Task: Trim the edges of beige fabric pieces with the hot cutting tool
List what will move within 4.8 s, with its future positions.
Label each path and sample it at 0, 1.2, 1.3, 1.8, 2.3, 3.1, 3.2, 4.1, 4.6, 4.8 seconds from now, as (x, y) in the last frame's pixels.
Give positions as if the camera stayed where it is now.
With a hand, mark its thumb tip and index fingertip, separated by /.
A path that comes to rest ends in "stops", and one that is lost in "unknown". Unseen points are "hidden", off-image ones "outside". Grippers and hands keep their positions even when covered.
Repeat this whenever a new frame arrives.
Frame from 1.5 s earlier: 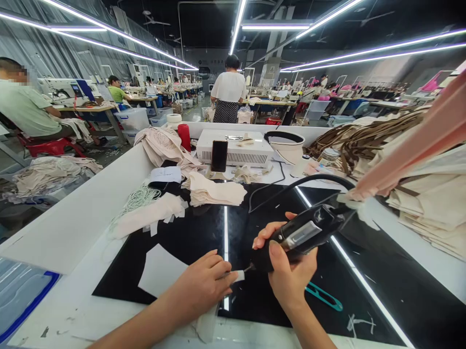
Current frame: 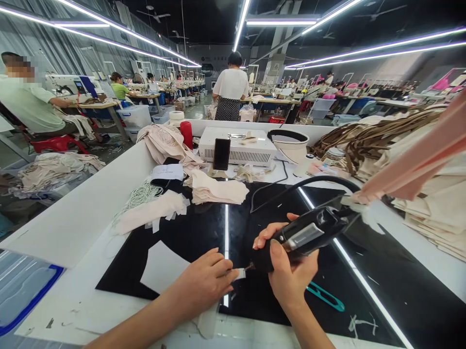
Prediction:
black hot cutting tool: (302, 237) (306, 244) (308, 246) (307, 247) (308, 248) (291, 240) (294, 242) (301, 252) (305, 254) (307, 253)
left hand: (233, 284)/(238, 275) (226, 289)/(233, 283) (224, 288)/(230, 285) (220, 286)/(229, 286) (220, 289)/(230, 287) (220, 289)/(230, 287) (220, 288)/(230, 287) (220, 288)/(230, 286) stops
right hand: (270, 236)/(290, 218) (271, 245)/(289, 224) (271, 246)/(290, 225) (272, 248)/(290, 228) (272, 248)/(292, 227) (255, 243)/(273, 223) (259, 243)/(277, 222) (262, 257)/(278, 230) (270, 255)/(287, 230) (267, 253)/(286, 229)

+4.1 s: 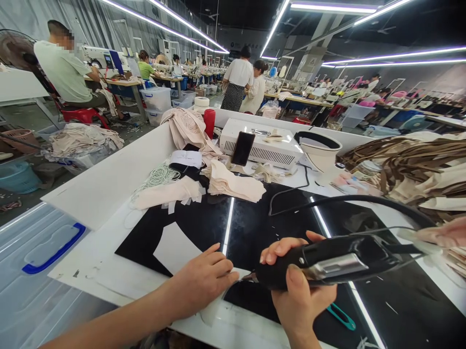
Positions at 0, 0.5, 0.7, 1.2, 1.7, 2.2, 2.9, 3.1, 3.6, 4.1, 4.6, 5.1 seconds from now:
black hot cutting tool: (335, 262) (340, 265) (341, 264) (353, 287) (356, 305) (346, 291) (317, 258) (312, 255) (298, 248) (309, 250) (318, 246) (353, 289)
pale beige fabric piece: (184, 253) (184, 254) (185, 254) (193, 258) (192, 257) (194, 260) (195, 259) (194, 259) (194, 259) (194, 259) (193, 254) (223, 273)
left hand: (227, 277)/(237, 276) (226, 275)/(237, 276) (226, 274)/(238, 274) (214, 282)/(232, 276) (216, 283)/(231, 281) (233, 323)/(238, 285) (236, 317)/(237, 286) (233, 315)/(236, 286) (232, 318)/(237, 284) (233, 319)/(235, 286) (214, 283)/(227, 283) (213, 273)/(217, 265)
right hand: (287, 257)/(308, 234) (296, 258)/(319, 236) (292, 254)/(316, 235) (296, 272)/(325, 252) (300, 287)/(329, 264) (301, 276)/(330, 254) (271, 253)/(295, 233) (267, 249)/(291, 230) (257, 245)/(279, 225) (265, 248)/(288, 227) (273, 245)/(294, 224) (314, 285)/(328, 252)

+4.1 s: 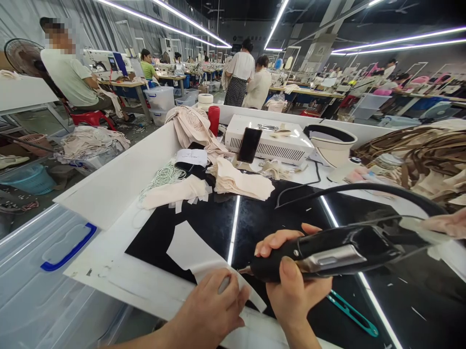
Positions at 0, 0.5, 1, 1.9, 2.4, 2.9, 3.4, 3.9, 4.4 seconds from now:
black hot cutting tool: (329, 253) (340, 249) (385, 299) (377, 298) (378, 299) (366, 297) (350, 281) (340, 268) (344, 284)
pale beige fabric piece: (202, 259) (202, 254) (233, 273) (228, 264) (230, 258) (230, 258) (232, 258) (234, 261) (239, 283)
left hand: (244, 320)/(245, 286) (224, 284)/(237, 284) (222, 273)/(227, 265) (251, 298)/(255, 300) (246, 292)/(253, 291) (243, 295)/(250, 294) (242, 294)/(250, 294) (240, 288)/(248, 293) (240, 309)/(242, 289)
right hand: (279, 250)/(304, 227) (287, 247)/(311, 224) (338, 293)/(352, 256) (328, 294)/(346, 258) (327, 294)/(346, 258) (330, 294)/(347, 258) (311, 275)/(332, 246) (297, 259)/(320, 236) (306, 276)/(328, 248)

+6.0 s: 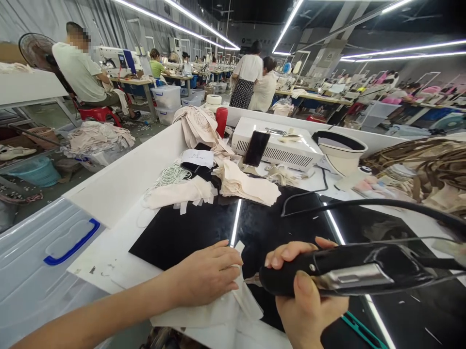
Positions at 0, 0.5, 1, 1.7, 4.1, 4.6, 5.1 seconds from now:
black hot cutting tool: (346, 270) (371, 277) (371, 273) (326, 247) hidden hidden hidden
pale beige fabric piece: (229, 305) (217, 305) (218, 306) (219, 305) (234, 305) (218, 328) (212, 332)
teal-handled thread snips: (362, 331) (362, 331) (362, 331) (362, 331) hidden hidden (262, 317)
left hand: (240, 287)/(238, 281) (229, 269)/(239, 270) (225, 273)/(234, 273) (227, 273)/(235, 274) (266, 300)/(255, 295) (259, 321)/(257, 314) (254, 323)/(254, 320)
right hand: (295, 262)/(317, 241) (295, 266)/(317, 243) (292, 259)/(316, 240) (278, 242)/(301, 227) unknown

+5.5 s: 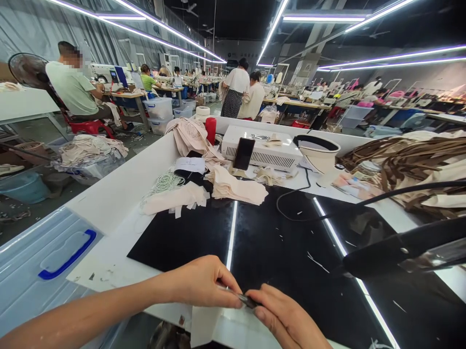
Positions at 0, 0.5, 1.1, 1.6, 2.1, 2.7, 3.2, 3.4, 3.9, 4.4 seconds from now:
left hand: (242, 307)/(243, 311) (243, 310)/(244, 313) (238, 305)/(237, 308) (237, 307)/(236, 310) (236, 307)/(234, 311) (234, 306)/(234, 311) (236, 307)/(235, 312) (236, 310)/(234, 314) stops
right hand: (256, 311)/(240, 297) (254, 309)/(239, 299) (255, 307)/(241, 298) (253, 311)/(239, 299) (251, 307)/(239, 304) (252, 312)/(238, 297) (254, 312)/(242, 298) (252, 313)/(238, 300) (247, 309)/(235, 301) (247, 308)/(235, 302)

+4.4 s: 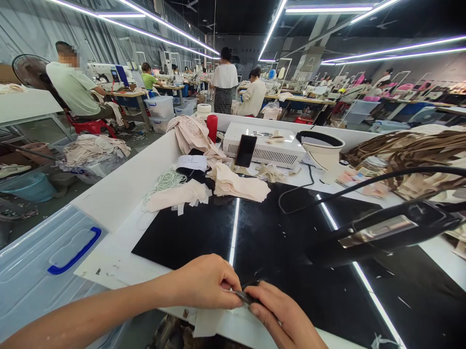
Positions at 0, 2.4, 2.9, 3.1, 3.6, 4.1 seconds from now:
pale beige fabric piece: (210, 321) (233, 265) (222, 266) (213, 261) (225, 232) (239, 176)
teal-handled thread snips: (245, 298) (325, 278) hidden hidden hidden hidden
left hand: (240, 306)/(236, 310) (234, 259)/(219, 269) (219, 273)/(213, 270) (212, 260)/(207, 257) (209, 209)/(202, 211) (221, 167)/(224, 168)

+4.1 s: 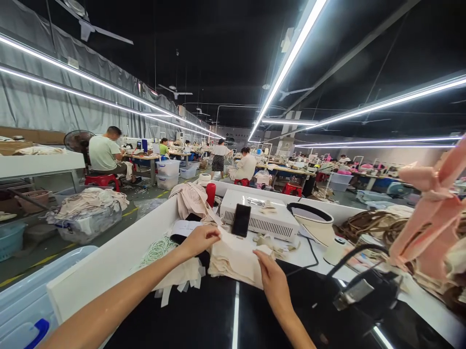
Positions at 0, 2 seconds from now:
pale beige fabric piece: (237, 251) (239, 265)
left hand: (219, 239)/(222, 240) (184, 263)/(182, 256)

